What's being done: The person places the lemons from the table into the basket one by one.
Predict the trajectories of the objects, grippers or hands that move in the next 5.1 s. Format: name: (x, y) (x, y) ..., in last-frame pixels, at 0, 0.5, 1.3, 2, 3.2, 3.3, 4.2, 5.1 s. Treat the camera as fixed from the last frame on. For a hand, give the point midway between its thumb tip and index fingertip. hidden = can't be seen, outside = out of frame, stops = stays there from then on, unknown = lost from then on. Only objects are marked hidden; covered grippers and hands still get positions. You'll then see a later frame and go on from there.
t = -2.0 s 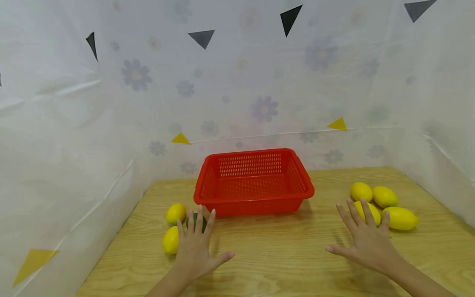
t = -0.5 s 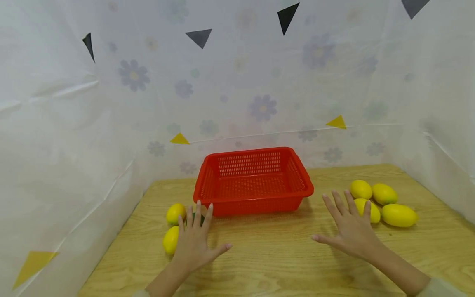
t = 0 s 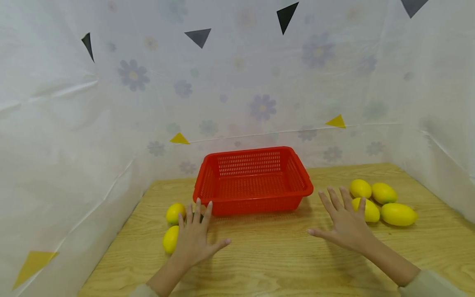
right hand: (316, 209) (313, 203) (305, 197) (298, 190) unknown

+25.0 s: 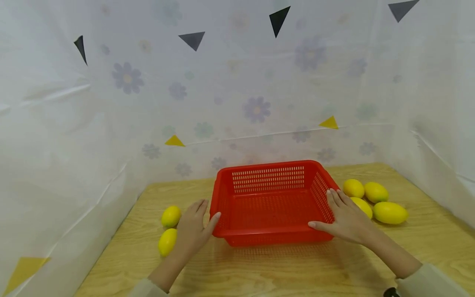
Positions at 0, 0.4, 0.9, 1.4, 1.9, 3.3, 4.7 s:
yellow lemon: (168, 243) (168, 243) (168, 243) (168, 243) (168, 243) (169, 240) (179, 219)
left hand: (216, 208) (204, 213) (194, 223) (186, 230) (181, 236) (174, 239) (185, 217)

